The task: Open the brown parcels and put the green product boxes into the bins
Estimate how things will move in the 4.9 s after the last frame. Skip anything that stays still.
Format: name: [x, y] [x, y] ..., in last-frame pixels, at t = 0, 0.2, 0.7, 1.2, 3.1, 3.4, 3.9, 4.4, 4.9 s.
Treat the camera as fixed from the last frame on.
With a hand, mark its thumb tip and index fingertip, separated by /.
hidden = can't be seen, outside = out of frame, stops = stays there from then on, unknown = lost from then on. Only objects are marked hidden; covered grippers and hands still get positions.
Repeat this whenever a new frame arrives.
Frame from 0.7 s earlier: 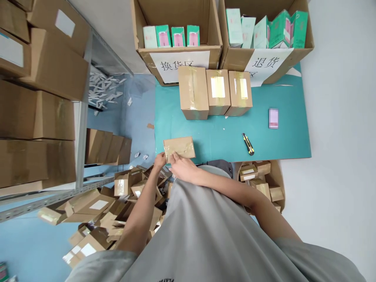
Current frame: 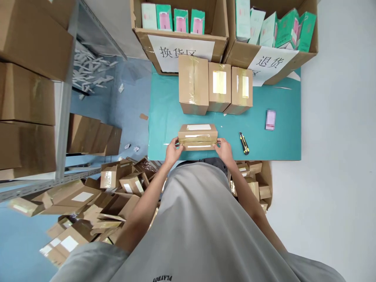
small taped brown parcel: [198, 137] [199, 137] [199, 138] [199, 141] [199, 144] [199, 144] [199, 144] [211, 144] [209, 145]
yellow and black utility knife: [244, 143] [244, 143] [244, 143] [244, 143] [244, 143] [244, 143] [238, 147] [227, 142] [206, 144]
large taped brown parcel: [193, 83] [193, 83] [193, 83] [193, 83] [205, 88] [214, 87] stops
brown parcel with wide white label: [220, 86] [220, 86] [220, 86] [220, 86] [233, 87] [240, 86] stops
brown parcel with narrow white label: [241, 89] [241, 89] [241, 89] [241, 89] [254, 91] [262, 88] [258, 89] stops
left hand: [182, 144]/[182, 137] [183, 151]/[182, 144] [183, 149]/[182, 145] [182, 142]/[182, 139] [199, 102]/[193, 97] [209, 98]/[200, 93] [179, 132]/[178, 128] [207, 152]/[195, 131] [200, 152]/[197, 138]
right hand: [214, 144]/[214, 141] [215, 150]/[214, 149] [215, 151]/[213, 150] [216, 145]/[215, 141] [248, 109]/[250, 109] [255, 108]/[257, 112] [236, 148]/[239, 145] [226, 148]/[227, 140] [211, 147]/[201, 143]

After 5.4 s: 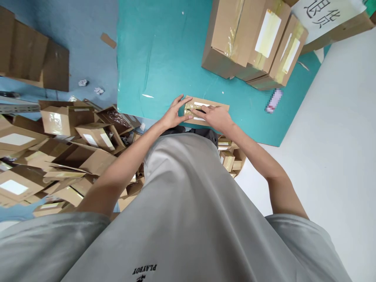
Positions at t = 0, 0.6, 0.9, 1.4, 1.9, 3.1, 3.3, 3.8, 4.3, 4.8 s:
small taped brown parcel: [206, 112] [206, 114] [207, 115] [193, 113] [213, 109] [221, 115] [221, 114] [220, 113] [221, 116] [222, 117]
yellow and black utility knife: [200, 110] [223, 118] [236, 122] [237, 126] [240, 120] [213, 126] [211, 124] [207, 121] [209, 124] [209, 124]
left hand: [192, 119]/[191, 98] [193, 119]/[192, 98] [193, 118]/[193, 98] [174, 112]/[171, 92] [192, 117]/[188, 94] [212, 106]/[207, 103] [211, 105]/[207, 103] [210, 104]/[207, 102] [206, 106]/[207, 104] [205, 106]/[207, 105]
right hand: [202, 115]/[191, 109] [227, 122]/[218, 116] [241, 126]/[230, 119] [229, 122]/[232, 121] [231, 116]/[234, 118] [212, 129]/[211, 117] [210, 128]/[210, 115] [211, 132]/[209, 120] [212, 136]/[207, 122] [212, 138]/[208, 126]

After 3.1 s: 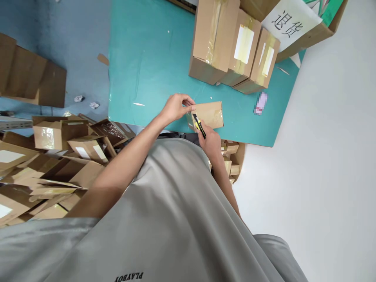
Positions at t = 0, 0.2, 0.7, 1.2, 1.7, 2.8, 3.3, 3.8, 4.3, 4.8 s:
small taped brown parcel: [207, 116] [207, 115] [206, 115] [207, 118] [208, 118] [204, 116] [204, 117] [205, 119] [193, 116] [187, 113]
yellow and black utility knife: [199, 126] [197, 125] [193, 122] [194, 125] [195, 125] [220, 127] [218, 126] [217, 131] [220, 126] [212, 116]
left hand: [199, 109]/[194, 106] [197, 108]/[194, 106] [197, 107]/[194, 105] [194, 109]/[194, 107] [192, 109]/[195, 108] [210, 126]/[217, 123] [213, 131]/[219, 122] [213, 134]/[219, 123] [187, 128]/[191, 112] [171, 113]/[169, 108]
right hand: [200, 130]/[198, 119] [198, 129]/[198, 117] [199, 133]/[197, 122] [201, 137]/[195, 124] [200, 138]/[197, 128] [218, 131]/[223, 122] [216, 134]/[223, 123] [214, 143]/[221, 132] [218, 126]/[216, 125] [209, 119]/[206, 121]

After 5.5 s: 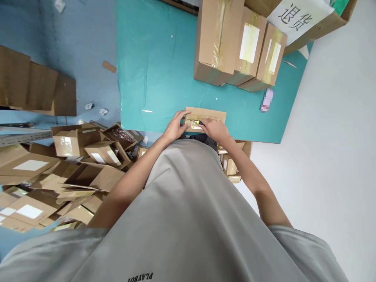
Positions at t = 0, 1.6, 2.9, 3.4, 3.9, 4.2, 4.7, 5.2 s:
small taped brown parcel: [205, 120] [203, 120] [212, 118] [212, 117] [211, 117] [213, 120] [212, 120] [210, 117]
yellow and black utility knife: [200, 124] [234, 128] [237, 118] [203, 125] [199, 124] [200, 130] [201, 134] [210, 133]
left hand: [189, 125]/[190, 113] [184, 122]/[184, 112] [203, 110]/[200, 107] [202, 109]/[199, 106] [201, 110]/[198, 107] [201, 111]/[199, 109] [199, 110]/[199, 108] [221, 129]/[226, 123]
right hand: [199, 125]/[201, 123] [234, 132]/[234, 130] [229, 120]/[227, 117] [203, 129]/[204, 117] [202, 130]/[203, 118] [206, 141]/[204, 130] [207, 143]/[205, 130] unknown

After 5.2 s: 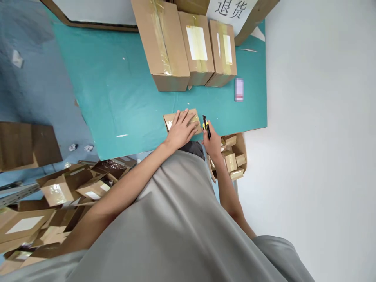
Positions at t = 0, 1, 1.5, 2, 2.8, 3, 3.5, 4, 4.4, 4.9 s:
small taped brown parcel: [183, 123] [184, 127] [185, 129] [181, 128] [176, 130] [175, 130] [176, 126] [187, 126] [186, 126] [185, 120]
yellow and black utility knife: [185, 138] [203, 131] [203, 133] [204, 130] [214, 118] [204, 117] [201, 117] [217, 117] stops
left hand: [197, 131]/[201, 124] [196, 131]/[202, 128] [199, 132]/[203, 129] [196, 128]/[200, 125] [196, 129]/[194, 124] [196, 129]/[192, 124] [196, 128]/[192, 121] [157, 123]/[157, 125] [167, 122]/[168, 127] [166, 117]/[165, 122]

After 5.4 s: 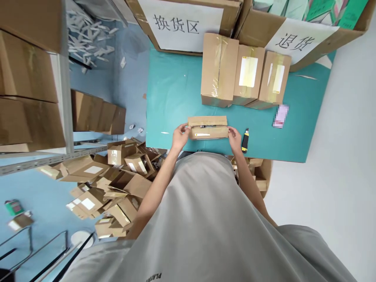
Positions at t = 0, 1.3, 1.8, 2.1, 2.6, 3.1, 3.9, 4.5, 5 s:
green and white product box: hidden [207, 128] [207, 128] [207, 128] [206, 127] [206, 130] [213, 125] [221, 110] [200, 115]
right hand: [227, 129]/[225, 127] [230, 133]/[228, 125] [221, 135]/[216, 131] [218, 134]/[212, 131] [216, 127]/[215, 124] [217, 131]/[213, 123] [227, 133]/[226, 114] [235, 97]/[240, 86] [221, 104]/[221, 104]

